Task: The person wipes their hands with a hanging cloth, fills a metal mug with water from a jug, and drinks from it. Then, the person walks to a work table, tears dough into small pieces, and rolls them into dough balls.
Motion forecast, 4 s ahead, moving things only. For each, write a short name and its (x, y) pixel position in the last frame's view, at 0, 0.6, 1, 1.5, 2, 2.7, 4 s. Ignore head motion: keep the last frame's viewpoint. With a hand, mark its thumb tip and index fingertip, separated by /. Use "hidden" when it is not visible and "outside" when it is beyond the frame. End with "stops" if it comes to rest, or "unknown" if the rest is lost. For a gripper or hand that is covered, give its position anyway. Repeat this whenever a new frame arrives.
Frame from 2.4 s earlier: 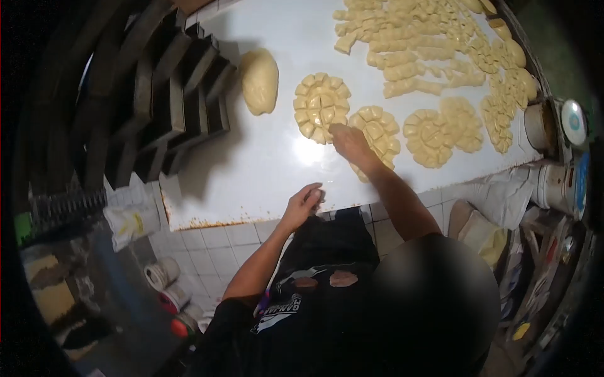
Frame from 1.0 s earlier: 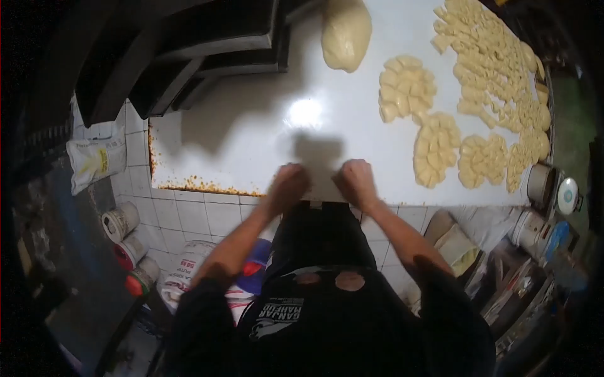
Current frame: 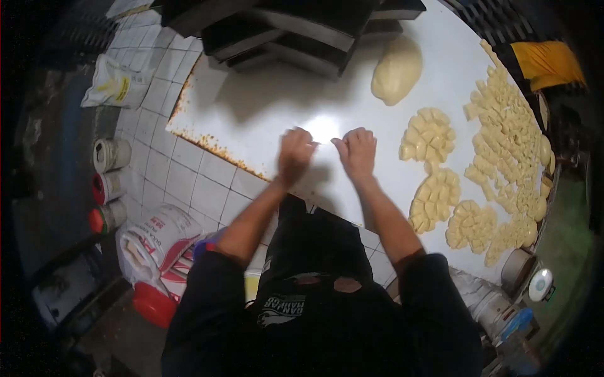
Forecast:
small dough ball: hidden (326, 147) (227, 133) stops
small dough ball: hidden hidden hidden hidden hidden (337, 157) (237, 121)
left hand: (312, 157)/(307, 160) (288, 178)/(290, 171) (245, 195)/(240, 181) (279, 200)/(279, 189) (294, 196)/(296, 186) (232, 146)/(222, 129) (396, 258)/(389, 259)
right hand: (336, 157)/(345, 155) (305, 154)/(309, 134) (281, 174)/(286, 163) (287, 163)/(296, 155) (336, 181)/(339, 176) (312, 163)/(316, 148) (379, 261)/(386, 253)

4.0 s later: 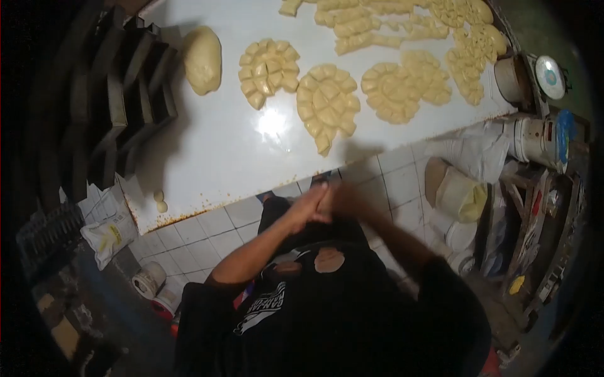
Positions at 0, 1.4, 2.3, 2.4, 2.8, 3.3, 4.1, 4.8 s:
left hand: (324, 187)/(330, 190) (212, 162)/(208, 162) (222, 162)/(217, 163) (220, 182)/(214, 178) (212, 173)/(206, 174) (218, 189)/(212, 186) (202, 201)/(196, 196) (186, 187)/(183, 187)
right hand: (325, 198)/(328, 186) (227, 153)/(232, 146) (243, 189)/(247, 185) (243, 172)/(245, 166) (232, 164)/(235, 159) (241, 169)/(246, 164) (163, 179)/(162, 165) (203, 170)/(206, 167)

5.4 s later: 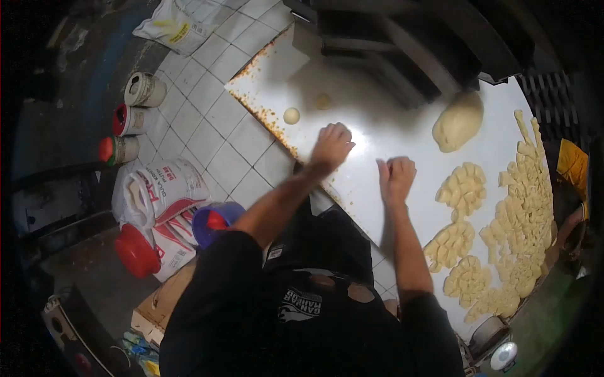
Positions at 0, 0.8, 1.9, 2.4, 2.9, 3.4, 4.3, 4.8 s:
left hand: (352, 154)/(349, 149) (324, 182)/(327, 171) (270, 158)/(270, 143) (342, 170)/(348, 150) (384, 257)/(383, 255) (349, 188)/(365, 175) (358, 188)/(357, 182) (361, 169)/(357, 167)
right hand: (377, 169)/(386, 173) (307, 113)/(321, 98) (268, 119)/(274, 104) (408, 261)/(414, 260) (382, 279)/(384, 274) (387, 233)/(393, 230) (380, 194)/(384, 199) (381, 191)/(390, 189)

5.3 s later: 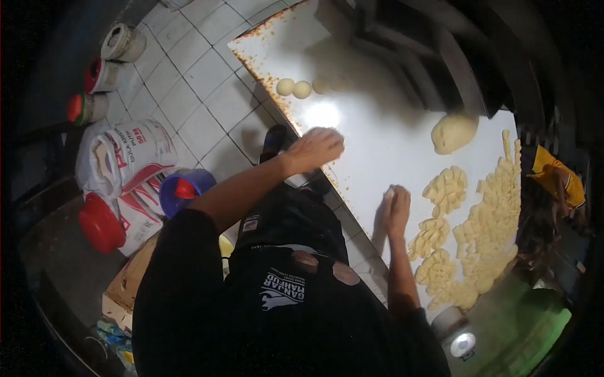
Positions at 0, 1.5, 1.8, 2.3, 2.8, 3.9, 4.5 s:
small dough ball: (390, 195) (302, 90) stops
small dough ball: hidden (351, 243) (339, 175) hidden hidden hidden hidden
left hand: (340, 156)/(343, 148) (376, 238)/(374, 239) (363, 190)/(369, 178) (340, 169)/(344, 161) (371, 161)/(368, 158) (346, 154)/(345, 149) (347, 156)/(351, 147)
right hand: (386, 192)/(393, 185) (396, 259)/(407, 253) (414, 241)/(426, 239) (363, 196)/(370, 197) (382, 175)/(387, 180) (385, 183)/(394, 187) (357, 88)/(371, 83)

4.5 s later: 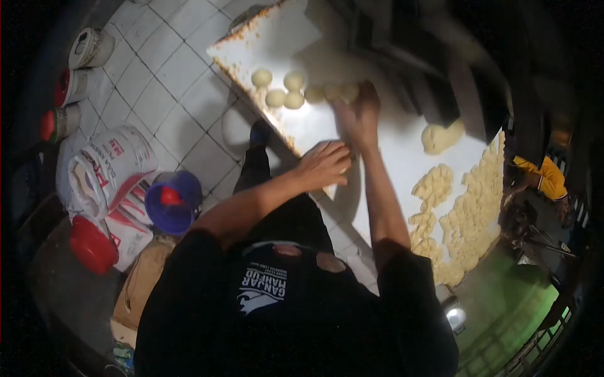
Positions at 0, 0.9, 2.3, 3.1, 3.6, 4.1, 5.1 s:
small dough ball: hidden (299, 196) hidden (313, 74) stops
left hand: (343, 171)/(348, 161) (304, 204)/(309, 191) (392, 255)/(384, 253) (358, 204)/(365, 198) (376, 173)/(378, 167) (370, 191)/(364, 181) (365, 182)/(363, 178)
right hand: (355, 102)/(369, 96) (357, 147)/(365, 147) (378, 259)/(379, 256) (375, 205)/(383, 208) (393, 196)/(397, 199) (375, 220)/(379, 220) (393, 196)/(396, 199)

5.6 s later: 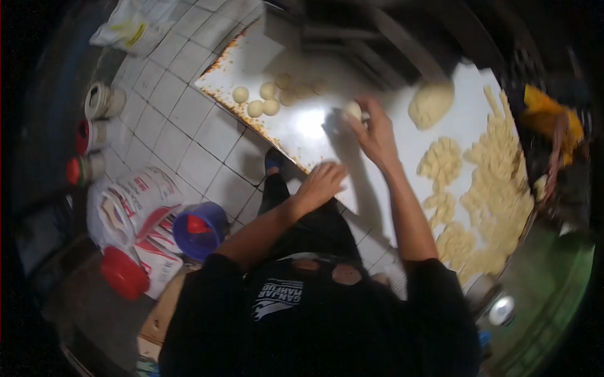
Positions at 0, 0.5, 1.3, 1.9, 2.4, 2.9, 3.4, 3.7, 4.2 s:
small dough ball: (353, 111) (306, 72) stops
small dough ball: hidden hidden hidden (372, 171) hidden hidden hidden (285, 96) (285, 96)
stretched dough piece: hidden hidden hidden hidden hidden (440, 211) (390, 223) (353, 187) (327, 144)
small dough piece: hidden hidden hidden hidden hidden hidden hidden (423, 202) (384, 195)
left hand: (339, 182)/(338, 173) (300, 167)/(297, 145) (309, 216)/(311, 205) (282, 199)/(280, 188) (285, 157)/(288, 148) (401, 200)/(399, 193) (396, 217)/(391, 217) (337, 186)/(336, 181) (328, 134)/(331, 137)
right hand: (347, 119)/(359, 103) (345, 158)/(352, 154) (368, 168)/(376, 164) (357, 168)/(363, 159) (304, 164)/(312, 155) (437, 212)/(440, 213) (408, 227)/(414, 219) (421, 205)/(425, 203) (388, 205)/(388, 199)

